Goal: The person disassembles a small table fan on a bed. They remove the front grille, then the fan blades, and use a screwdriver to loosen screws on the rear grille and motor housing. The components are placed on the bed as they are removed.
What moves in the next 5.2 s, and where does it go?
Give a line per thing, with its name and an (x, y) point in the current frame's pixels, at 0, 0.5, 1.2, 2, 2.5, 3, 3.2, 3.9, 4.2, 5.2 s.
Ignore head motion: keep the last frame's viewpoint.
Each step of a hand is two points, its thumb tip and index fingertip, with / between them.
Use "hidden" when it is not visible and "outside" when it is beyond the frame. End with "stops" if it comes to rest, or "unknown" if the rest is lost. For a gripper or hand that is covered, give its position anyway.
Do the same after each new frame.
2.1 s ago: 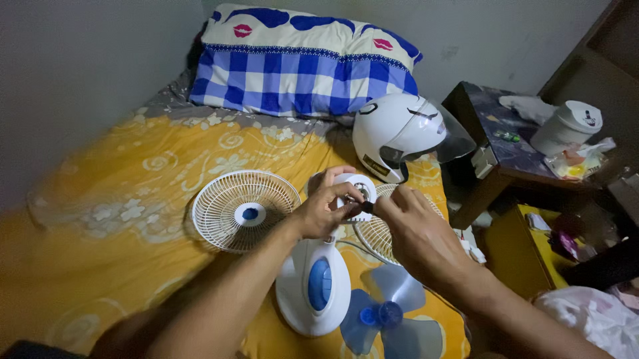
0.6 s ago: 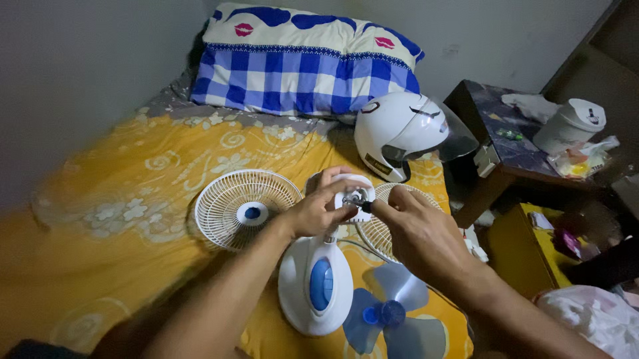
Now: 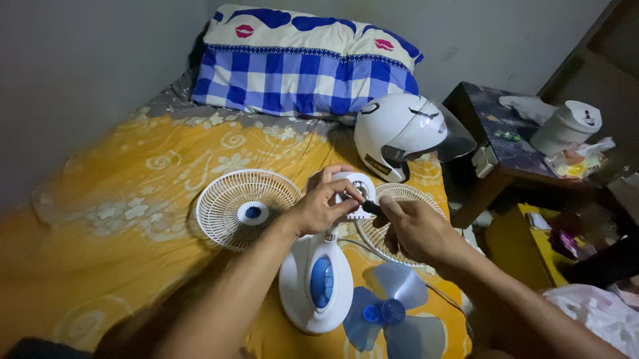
left hand: (359, 208)/(359, 203) (357, 204)/(358, 199) (360, 206)/(344, 160) (365, 206)/(350, 166) (359, 214)/(348, 165) (356, 214)/(346, 164) (357, 209)/(347, 163) (355, 213)/(345, 165) (357, 214)/(347, 166) (360, 205)/(361, 201)
right hand: (382, 197)/(382, 229) (390, 230)/(367, 207) (391, 222)/(370, 201) (380, 206)/(387, 198) (375, 217)/(387, 217) (390, 220)/(362, 199) (370, 218)/(389, 178) (381, 214)/(375, 190) (368, 203)/(390, 190) (380, 196)/(376, 215)

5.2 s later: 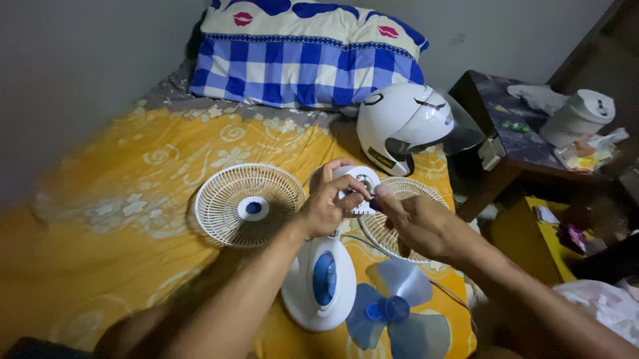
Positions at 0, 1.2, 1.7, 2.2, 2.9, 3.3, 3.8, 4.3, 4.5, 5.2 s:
black-handled screwdriver: (373, 202) (375, 200) (381, 201) (373, 200) (380, 202) (381, 205) (380, 211) (393, 190) (407, 178) (417, 226)
left hand: (361, 203)/(362, 198) (365, 205)/(368, 196) (366, 202)/(366, 197) (364, 203)/(364, 194) (348, 202)/(358, 186) (347, 195)/(357, 187) (331, 200)/(334, 190) (352, 170)/(355, 161) (373, 189)/(378, 165) (344, 178)/(336, 161)
right hand: (382, 194)/(378, 213) (384, 210)/(386, 205) (395, 194)/(400, 222) (390, 226)/(379, 202) (383, 212)/(387, 200) (382, 218)/(389, 207) (384, 226)/(386, 211) (405, 201)/(403, 198) (401, 188)/(400, 202) (404, 239)/(405, 242)

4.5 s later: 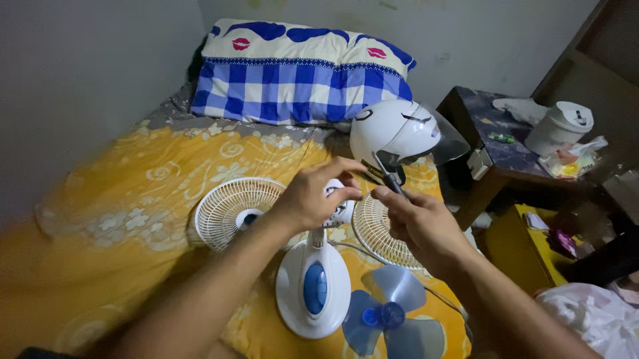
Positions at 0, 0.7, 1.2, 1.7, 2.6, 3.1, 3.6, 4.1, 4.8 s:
black-handled screwdriver: (390, 182) (406, 229) (379, 261) (394, 218) (363, 214) (366, 214) (361, 213) (370, 213) (360, 209)
left hand: (357, 193)/(362, 170) (331, 184)/(324, 168) (322, 186)/(321, 174) (324, 188)/(321, 175) (324, 188)/(321, 175) (327, 190)/(323, 174) (332, 192)/(331, 179) stops
right hand: (384, 191)/(385, 205) (393, 242)/(395, 245) (371, 267)/(373, 271) (404, 227)/(400, 224) (367, 221)/(374, 221) (372, 217)/(375, 226) (385, 235)/(370, 219) (379, 209)/(391, 225) (383, 232)/(360, 212)

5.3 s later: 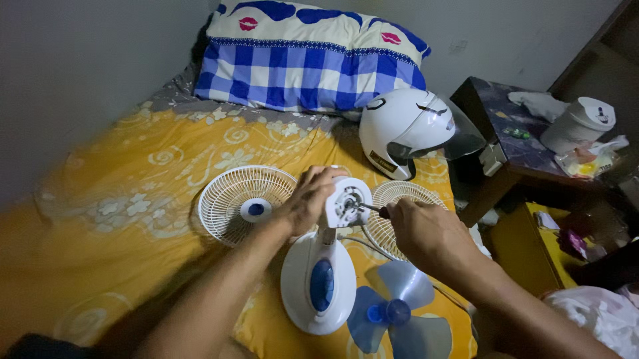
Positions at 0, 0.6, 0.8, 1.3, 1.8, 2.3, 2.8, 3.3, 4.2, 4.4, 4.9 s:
left hand: (334, 187)/(343, 175) (329, 198)/(304, 168) (328, 204)/(312, 178) (334, 210)/(305, 176) (335, 212)/(308, 177) (336, 211)/(307, 176) (334, 209)/(310, 176) (332, 209)/(305, 177) (331, 207)/(321, 181) (332, 210)/(332, 188) (331, 209)/(315, 181)
right hand: (389, 210)/(403, 220) (388, 225)/(402, 213) (385, 229)/(392, 228) (389, 220)/(400, 217) (387, 219)/(410, 219) (398, 229)/(403, 208) (392, 219)/(395, 208) (396, 217)/(403, 215) (388, 223)/(401, 209) (389, 222)/(394, 197) (387, 213)/(399, 210)

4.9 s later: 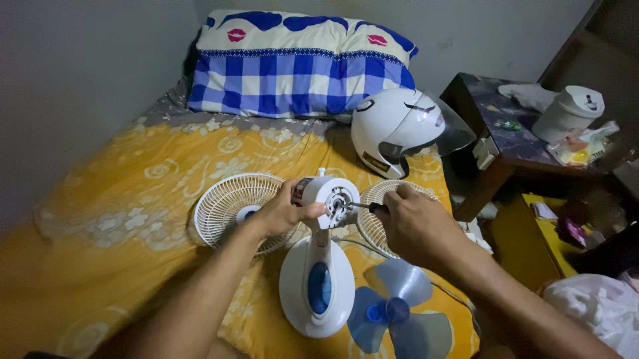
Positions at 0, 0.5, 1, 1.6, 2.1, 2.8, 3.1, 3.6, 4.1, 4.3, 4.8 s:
black-handled screwdriver: (373, 207) (367, 210) (370, 209) (368, 209) (363, 209) (363, 206) (360, 205) (362, 207) (374, 210) (370, 210) (369, 211)
right hand: (375, 212)/(387, 208) (373, 221)/(385, 216) (381, 227)/(379, 202) (381, 219)/(373, 197) (365, 210)/(375, 197) (382, 222)/(370, 183) (380, 221)/(369, 192) (386, 223)/(375, 200) (370, 221)/(392, 219) (376, 206)/(385, 219) (372, 234)/(367, 207)

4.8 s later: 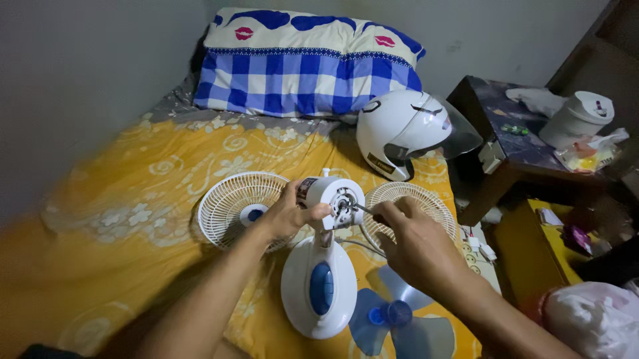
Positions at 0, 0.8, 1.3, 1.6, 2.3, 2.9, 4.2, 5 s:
black-handled screwdriver: (375, 214) (381, 218) (381, 218) (367, 214) (366, 215) (373, 215) (361, 208) (379, 221)
left hand: (325, 213)/(305, 181) (329, 222)/(302, 181) stops
right hand: (379, 237)/(374, 210) (385, 227)/(393, 218) (387, 219)/(401, 226) (387, 234)/(379, 219) (393, 239)/(371, 217) (390, 225)/(383, 201) (386, 225)/(363, 208) (381, 227)/(388, 223)

